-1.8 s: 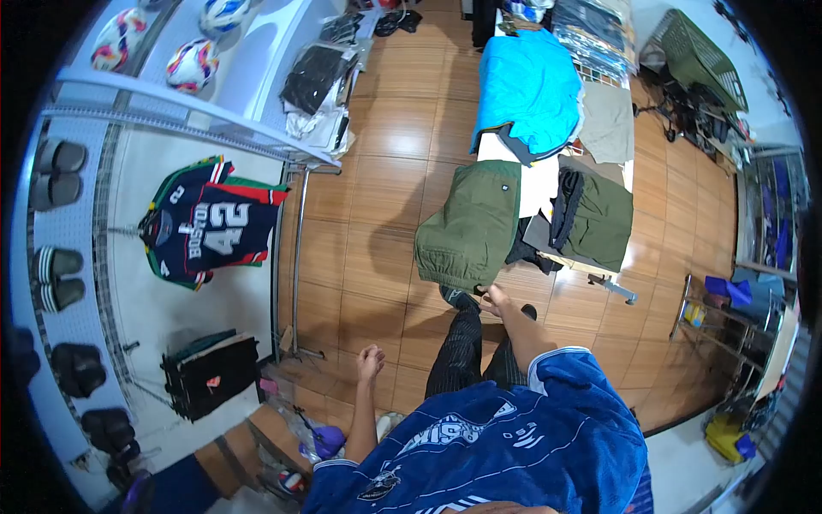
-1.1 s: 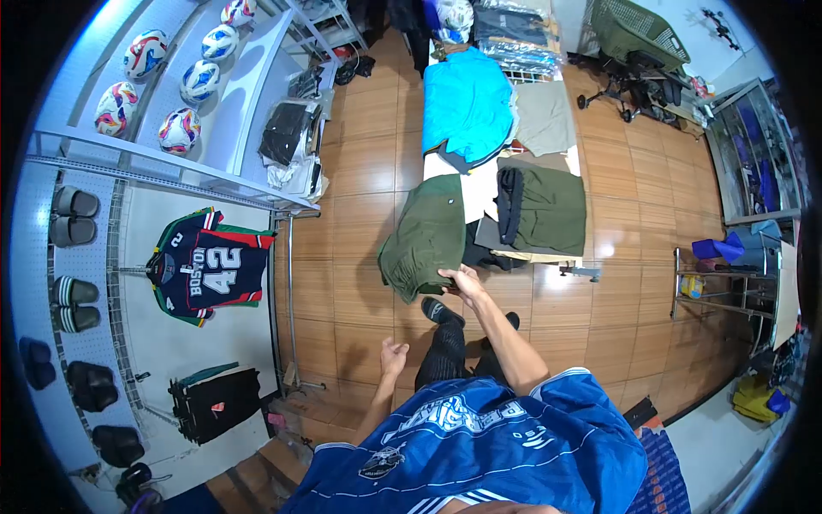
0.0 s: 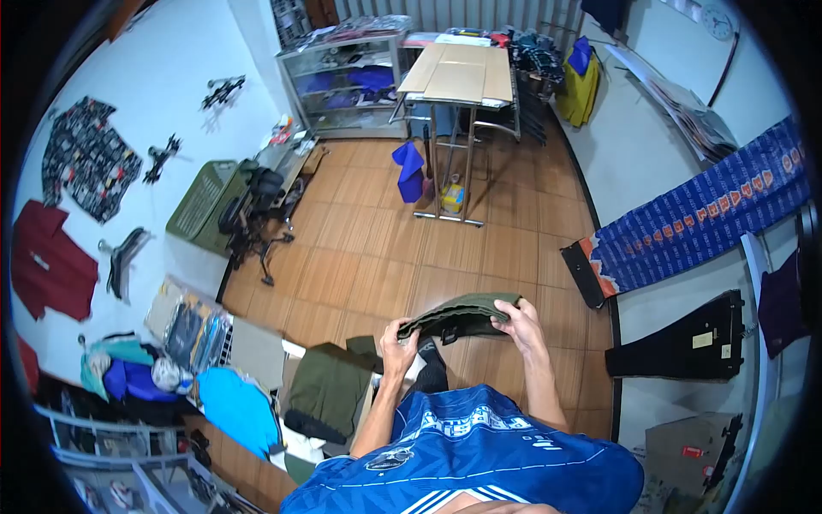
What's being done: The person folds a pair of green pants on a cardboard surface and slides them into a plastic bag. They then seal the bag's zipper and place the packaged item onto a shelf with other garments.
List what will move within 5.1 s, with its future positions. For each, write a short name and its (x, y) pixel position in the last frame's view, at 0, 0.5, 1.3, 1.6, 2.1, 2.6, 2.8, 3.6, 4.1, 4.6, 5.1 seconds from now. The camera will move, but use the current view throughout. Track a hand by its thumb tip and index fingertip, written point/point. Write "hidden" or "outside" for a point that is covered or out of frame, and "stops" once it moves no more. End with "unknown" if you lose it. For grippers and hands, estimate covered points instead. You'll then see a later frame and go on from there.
olive green pants: (460, 312) (448, 216) (441, 74) (452, 98) (455, 95) (454, 87) (455, 81) (457, 73) stops
left hand: (416, 330)/(409, 321) (413, 193)/(410, 188) (404, 65)/(403, 57) (369, 117)/(369, 117) (337, 110)/(338, 111) (385, 70)/(387, 72) (399, 56)/(401, 56) (452, 53)/(453, 53) stops
right hand: (498, 301)/(498, 301) (500, 193)/(497, 195) (456, 69)/(476, 60) (435, 84)/(453, 80) (433, 78)/(451, 74) (438, 65)/(454, 62) (437, 61)/(453, 57) (447, 50)/(456, 51) (450, 65)/(457, 65) (451, 61)/(460, 62) (436, 83)/(433, 86)

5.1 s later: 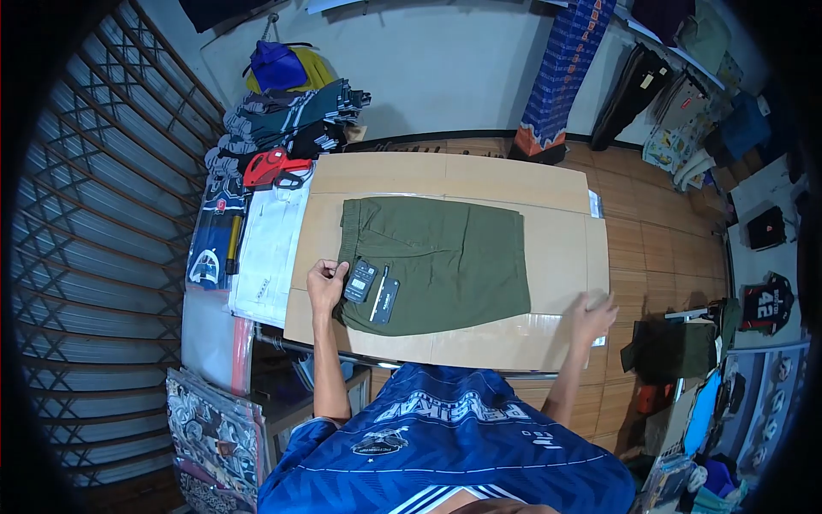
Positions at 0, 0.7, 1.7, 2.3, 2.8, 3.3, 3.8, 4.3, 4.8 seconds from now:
olive green pants: (434, 263) (431, 263) (375, 268) (377, 266) (363, 257) (365, 244) stops
cardboard folding board: (447, 257) (473, 254) (450, 255) stops
left hand: (344, 264)/(338, 269) (346, 264)/(340, 269) (311, 308)/(308, 301) (413, 289)/(386, 265) (381, 255)/(350, 241) (411, 239)/(370, 209) (320, 283)/(306, 275) (240, 344)/(231, 342) (222, 357)/(219, 356)
right hand: (587, 295)/(613, 295) (627, 296)/(618, 267) (438, 304)/(452, 307) (413, 242)/(416, 230) (399, 264)/(413, 234) (457, 291)/(464, 273) (456, 269)/(460, 255) stops

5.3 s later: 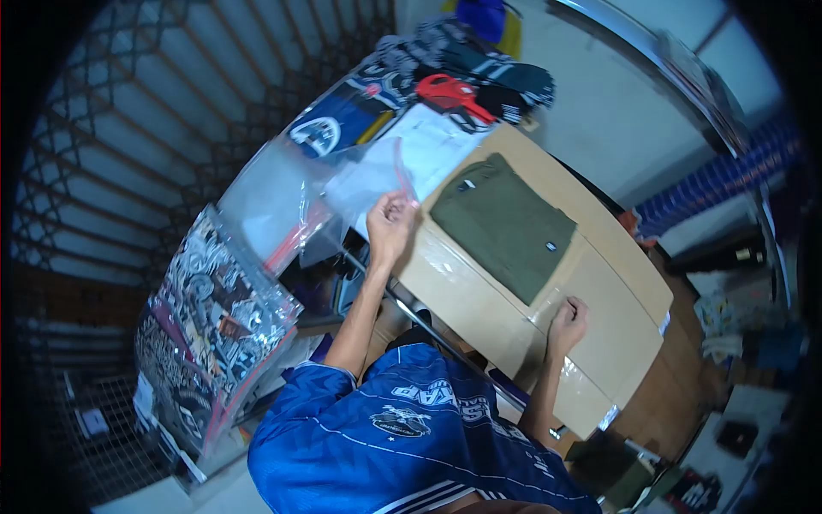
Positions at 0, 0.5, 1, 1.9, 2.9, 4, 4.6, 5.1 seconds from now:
olive green pants: (503, 226) (503, 226) (503, 226) (503, 226) (503, 226) (506, 230) (518, 241) (550, 265)
clear plastic zipper bag: (357, 184) (603, 318) (663, 371) (683, 407) (665, 397) (653, 364) (655, 353) (664, 357)
left hand: (415, 204)/(407, 195) (581, 356)/(580, 345) (605, 397)/(612, 390) (670, 343)/(669, 335) (650, 316)/(653, 313) (583, 258)/(599, 243) (561, 291)/(585, 263) (591, 310)/(614, 294)
right hand: (567, 305)/(571, 300) (611, 346)/(635, 334) (637, 394)/(642, 388) (631, 412)/(632, 413) (600, 395)/(600, 397) (575, 334)/(587, 332) (594, 317)/(594, 322) (594, 316)/(595, 319)

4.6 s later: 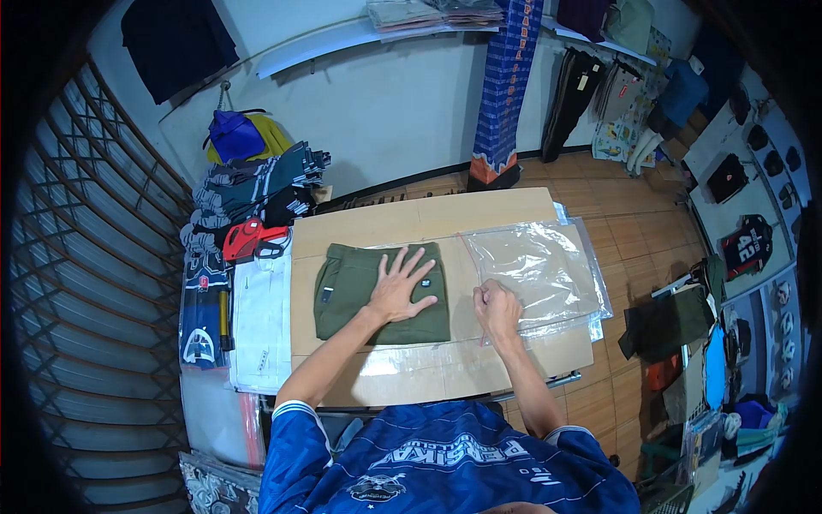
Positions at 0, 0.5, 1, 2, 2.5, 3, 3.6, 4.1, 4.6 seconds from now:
olive green pants: (381, 294) (422, 284) (424, 285) (473, 284) (525, 282) (547, 277) (545, 278) (618, 261) (686, 250)
clear plastic zipper bag: (536, 276) (541, 274) (539, 283) (539, 278) (542, 277) (543, 273) (541, 275) (609, 261) (679, 251)
left hand: (435, 302)/(432, 263) (478, 285)/(483, 253) (469, 339)/(478, 302) (446, 313)/(430, 279) (484, 336)/(473, 281) (517, 321)/(509, 271) (487, 293)/(482, 282) (484, 289)/(481, 282) (547, 296)/(526, 267)
right hand: (479, 291)/(484, 294) (475, 293)/(480, 293) (491, 337)/(500, 320) (484, 329)/(488, 330) (574, 317)/(575, 317) (601, 282)/(605, 280) (591, 271)/(590, 268) (657, 255)/(658, 249) (713, 256)/(713, 242)

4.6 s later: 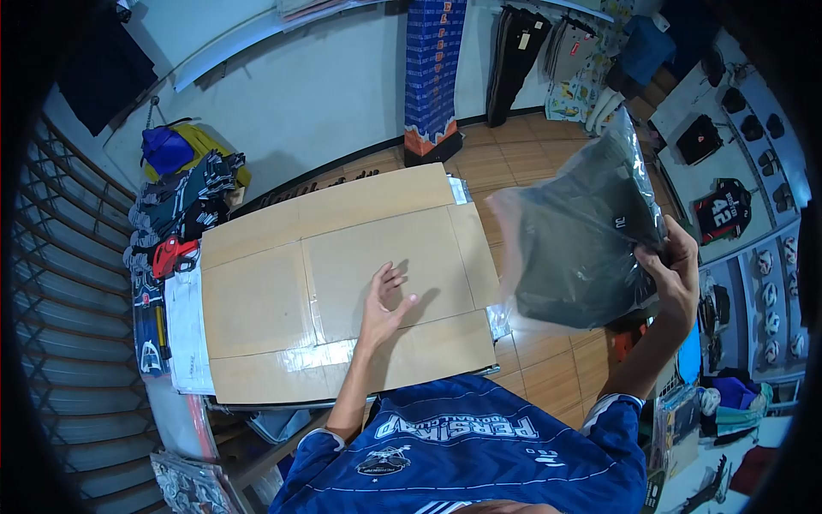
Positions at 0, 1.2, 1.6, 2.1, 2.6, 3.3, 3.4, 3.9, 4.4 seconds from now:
olive green pants: (584, 244) (410, 283) (410, 287) (408, 291) stops
clear plastic zipper bag: (575, 244) (406, 296) (407, 302) (405, 306) stops
left hand: (414, 296)/(391, 263) (331, 353)/(335, 355) (331, 354)/(337, 357) (333, 355)/(339, 360) (336, 355)/(341, 360) (344, 358)/(349, 364) (346, 358)/(351, 364) (350, 360)/(355, 364) (354, 360)/(361, 369)
right hand: (637, 251)/(638, 230) (465, 368)/(466, 372) (464, 376)/(461, 379) (462, 377)/(456, 381) (460, 377)/(454, 381) (451, 378)/(446, 379) (450, 378)/(446, 378) (447, 377)/(443, 377) (442, 376)/(437, 378)

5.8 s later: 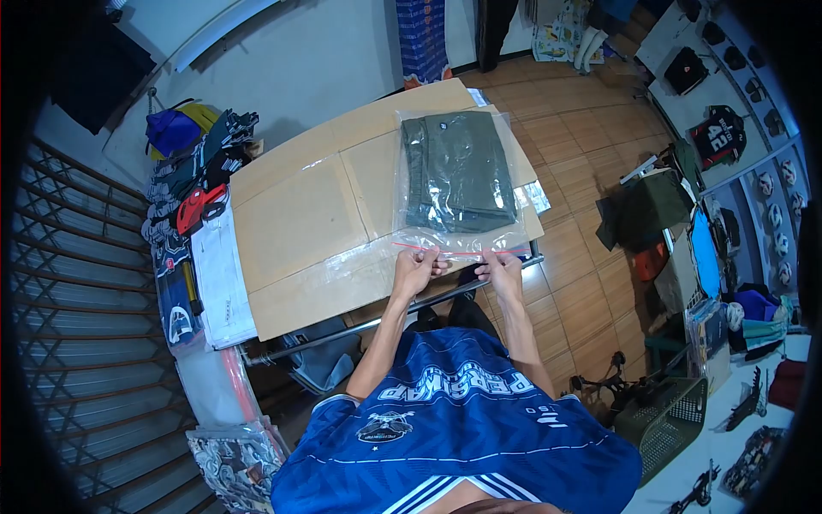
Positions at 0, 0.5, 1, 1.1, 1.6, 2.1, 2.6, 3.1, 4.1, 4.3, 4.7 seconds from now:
olive green pants: (457, 172) (457, 172) (457, 173) (458, 172) (457, 172) (461, 171) (562, 194) (632, 186) (535, 43) (506, 23) (449, 11)
clear plastic zipper bag: (457, 184) (457, 184) (457, 185) (458, 184) (457, 185) (461, 181) (563, 202) (631, 190) (538, 46) (509, 25) (454, 13)
left hand: (437, 247)/(439, 256) (442, 246)/(446, 257) (447, 249)/(450, 260) (447, 248)/(450, 260) (395, 251)/(399, 257) (410, 215)/(395, 210) (541, 196)/(528, 192) (631, 173)/(621, 156) (528, 37)/(514, 36) (501, 20)/(487, 20) (446, 17)/(433, 22)
right hand: (486, 247)/(480, 254) (478, 247)/(474, 254) (474, 249)/(471, 256) (473, 250)/(470, 256) (521, 253)/(516, 257) (511, 207)/(526, 205) (600, 236)/(593, 215) (652, 207)/(638, 210) (555, 43)/(543, 43) (523, 17)/(512, 19) outside/(451, 2)

